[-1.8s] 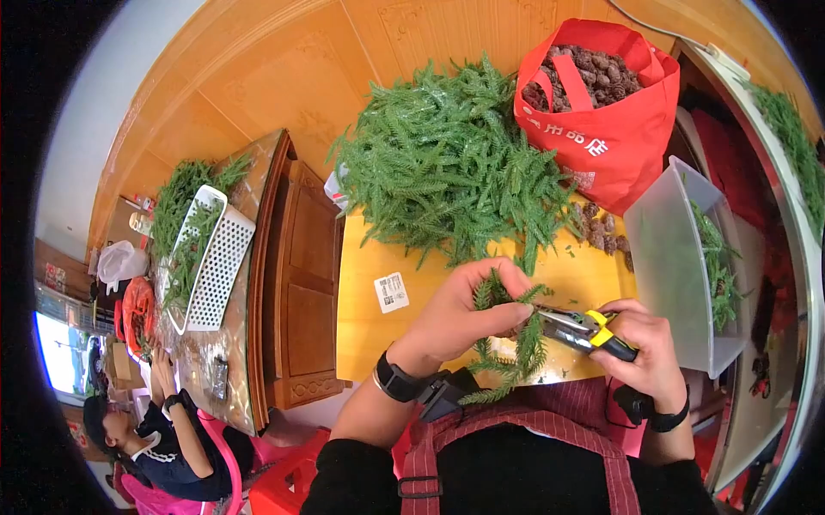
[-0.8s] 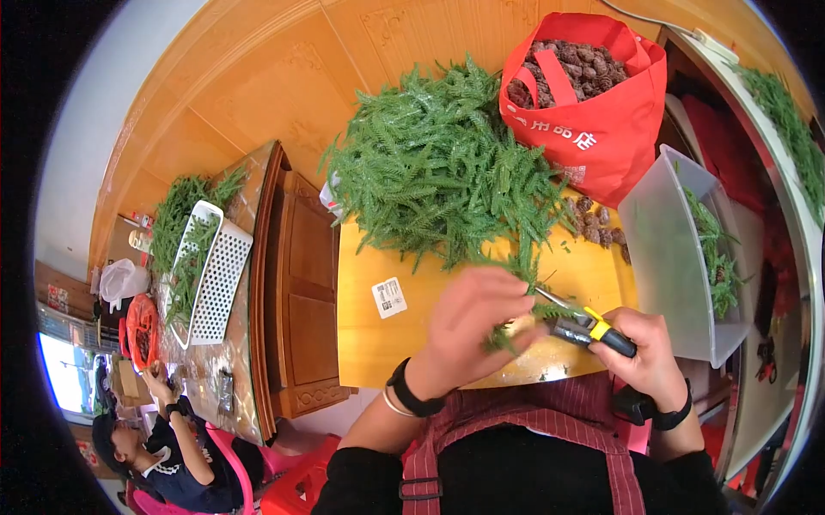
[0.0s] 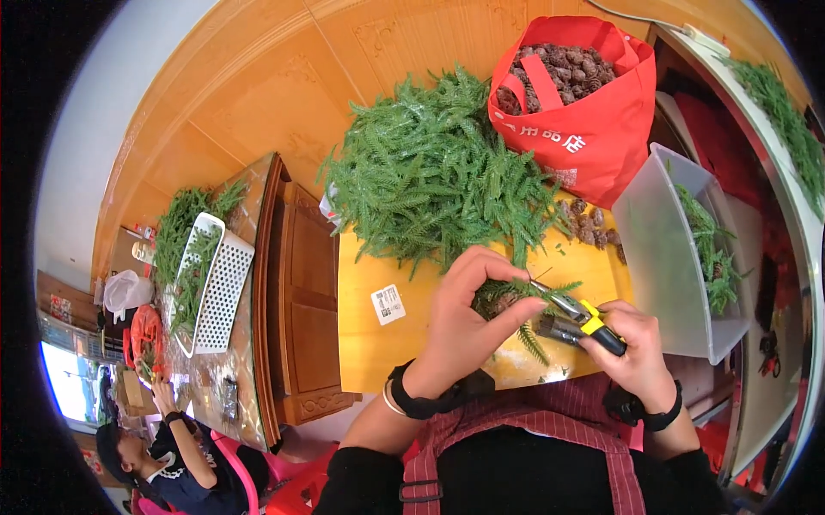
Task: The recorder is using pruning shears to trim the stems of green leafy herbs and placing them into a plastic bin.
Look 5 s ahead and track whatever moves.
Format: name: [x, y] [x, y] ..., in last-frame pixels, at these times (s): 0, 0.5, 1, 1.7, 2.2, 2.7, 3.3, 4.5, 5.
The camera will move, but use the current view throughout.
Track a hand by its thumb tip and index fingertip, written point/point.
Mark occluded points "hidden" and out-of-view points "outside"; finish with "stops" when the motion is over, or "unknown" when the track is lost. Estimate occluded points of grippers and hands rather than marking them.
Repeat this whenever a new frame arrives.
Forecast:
green sprig ring with pine cone: [511, 304] [511, 306] [511, 307] [508, 331] [506, 340] [502, 345] [506, 301] [494, 304] [498, 335]
left hand: [533, 308]/[521, 283] [535, 318]/[515, 291] [523, 305]/[514, 286] [520, 330]/[518, 319] [521, 341]/[519, 327] [518, 346]/[515, 340] [507, 305]/[508, 290] [511, 297]/[505, 289] [518, 342]/[512, 330]
right hand: [584, 340]/[608, 338] [589, 352]/[609, 345] [587, 345]/[610, 339] [586, 362]/[601, 347] [585, 356]/[597, 339] [584, 348]/[600, 334] [588, 347]/[607, 338] [586, 350]/[605, 344] [585, 357]/[595, 342]

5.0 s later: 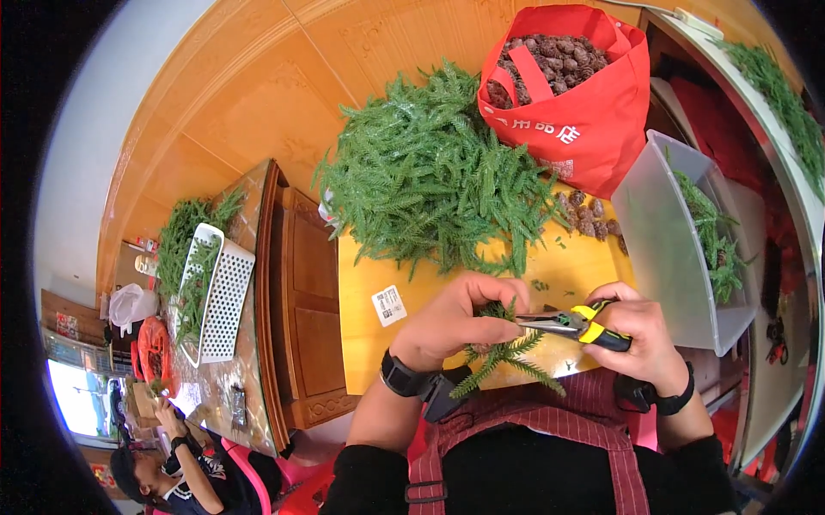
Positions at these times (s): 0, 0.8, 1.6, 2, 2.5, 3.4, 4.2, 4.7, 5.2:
yellow and black pliers: [583, 327] [582, 318] [585, 307] [582, 316] [587, 316] [591, 314] [590, 334] [590, 366] [596, 384]
green sprig ring with pine cone: [496, 335] [497, 324] [498, 302] [498, 323] [501, 320] [502, 306] [514, 292] [536, 311] [520, 316]
left hand: [516, 341]/[510, 329] [517, 323]/[514, 312] [512, 293]/[512, 284] [513, 329]/[508, 316] [523, 319]/[517, 310] [521, 320]/[515, 294] [502, 316]/[510, 303] [519, 350]/[526, 331] [506, 339]/[516, 321]
right hand: [587, 353]/[597, 337] [589, 346]/[597, 332] [591, 334]/[608, 327] [587, 341]/[598, 328] [588, 341]/[604, 331] [591, 341]/[607, 331] [593, 365]/[616, 347] [604, 389]/[604, 384] [628, 410]/[600, 430]

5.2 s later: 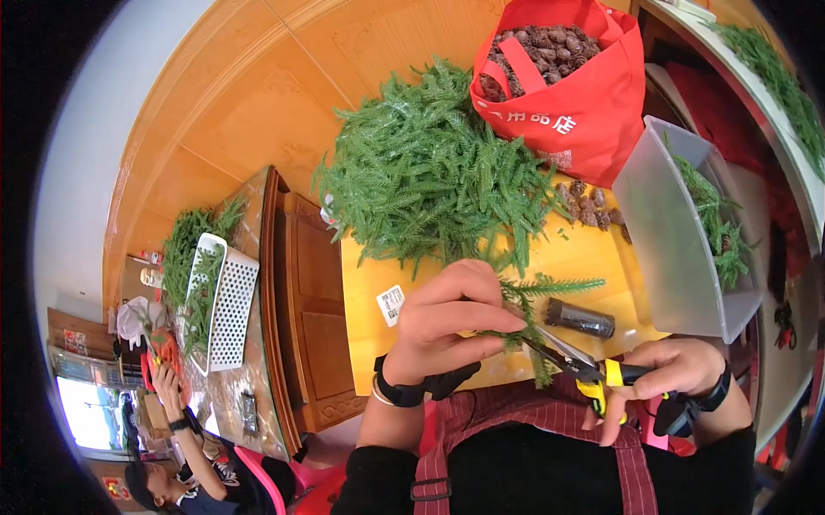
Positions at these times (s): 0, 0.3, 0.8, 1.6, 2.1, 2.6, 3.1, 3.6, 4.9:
yellow and black pliers: [601, 379] [610, 317] [592, 312] [596, 312] [597, 313] [607, 303] [611, 306] [608, 320] [615, 320]
green sprig ring with pine cone: [521, 313] [504, 306] [506, 311] [513, 311] [515, 309] [515, 302] [520, 293] [533, 322] [528, 311]
left hand: [507, 336]/[516, 319] [506, 324]/[504, 298] [508, 320]/[498, 300] [522, 319]/[515, 299] [526, 314]/[521, 297] [521, 307]/[509, 284] [519, 322]/[523, 320] [517, 353]/[522, 347] [517, 347]/[528, 336]
right hand: [634, 404]/[607, 425] [611, 376]/[615, 354] [600, 342]/[624, 325] [599, 345]/[622, 325] [602, 340]/[615, 317] [603, 338]/[627, 312] [615, 331]/[631, 308] [620, 330]/[635, 317] [614, 336]/[631, 314]

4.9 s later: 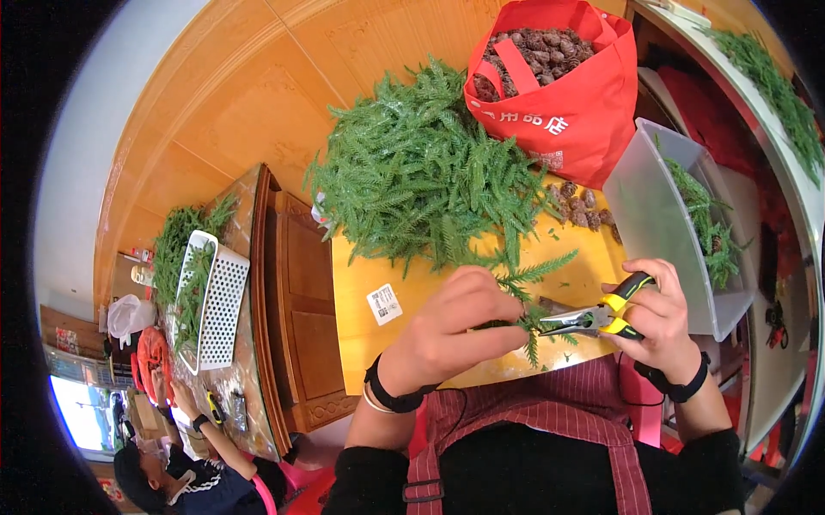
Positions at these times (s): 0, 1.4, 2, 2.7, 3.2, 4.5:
yellow and black pliers: [606, 317] [635, 309] [644, 313] [594, 325] [605, 317] [589, 281]
green sprig ring with pine cone: [520, 306] [535, 316] [534, 347] [515, 361] [524, 353] [526, 290]
left hand: [509, 343]/[520, 332] [533, 352]/[514, 337] [532, 369]/[530, 341] [514, 384]/[522, 351] [520, 374]/[521, 349] [517, 276]/[523, 255]
right hand: [605, 333]/[622, 311] [611, 332]/[627, 315] [621, 332]/[638, 318] [614, 345]/[628, 327] [613, 351]/[641, 334] [584, 299]/[594, 294]

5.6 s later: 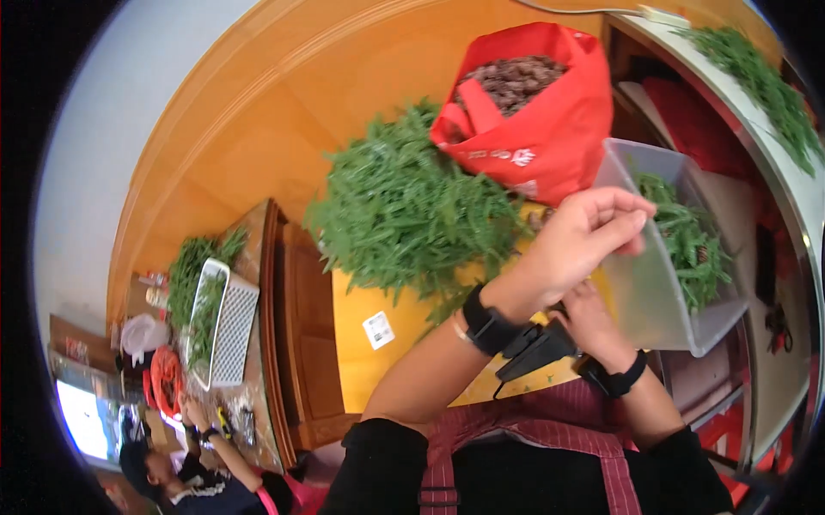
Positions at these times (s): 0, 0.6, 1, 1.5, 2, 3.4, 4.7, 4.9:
green fir sprig: [450, 305] [453, 305] [466, 311] [482, 300] [487, 297] [490, 306] stops
left hand: [639, 222]/[650, 213] [453, 326]/[439, 302] [446, 311]/[461, 300] [495, 311]/[484, 268] [496, 292]/[486, 265] [508, 343]/[488, 273] [480, 293]/[481, 283] [475, 290]/[474, 283]
right hand: [557, 314]/[559, 296] [569, 318]/[575, 300] [527, 316]/[524, 285] [509, 317]/[507, 288] [511, 313]/[510, 270] [514, 309]/[525, 281] [521, 315]/[524, 293] [519, 317]/[520, 295]

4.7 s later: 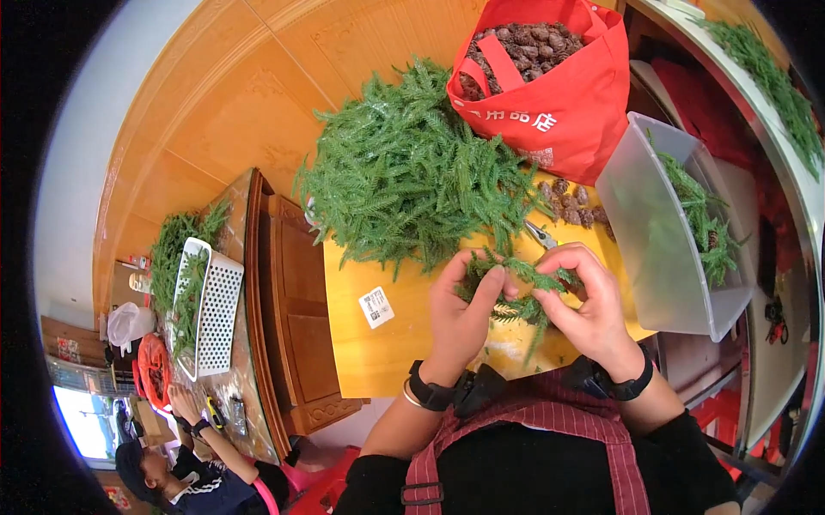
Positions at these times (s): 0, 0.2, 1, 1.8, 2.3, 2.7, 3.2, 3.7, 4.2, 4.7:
left hand: [497, 270]/[497, 258] [492, 266]/[489, 259] [508, 285]/[499, 274] [505, 283]/[496, 270] [507, 296]/[504, 292] [500, 275]/[500, 270] [502, 272]/[498, 266] [510, 269]/[506, 261] [510, 273]/[509, 268] [516, 284]/[513, 277]
right hand: [541, 295]/[546, 271] [540, 297]/[542, 273] [536, 302]/[536, 280] [540, 291]/[542, 281] [542, 278]/[539, 256] [536, 280]/[531, 253] [521, 280]/[522, 257] [532, 275]/[530, 257] [538, 288]/[536, 276] [529, 292]/[545, 283]

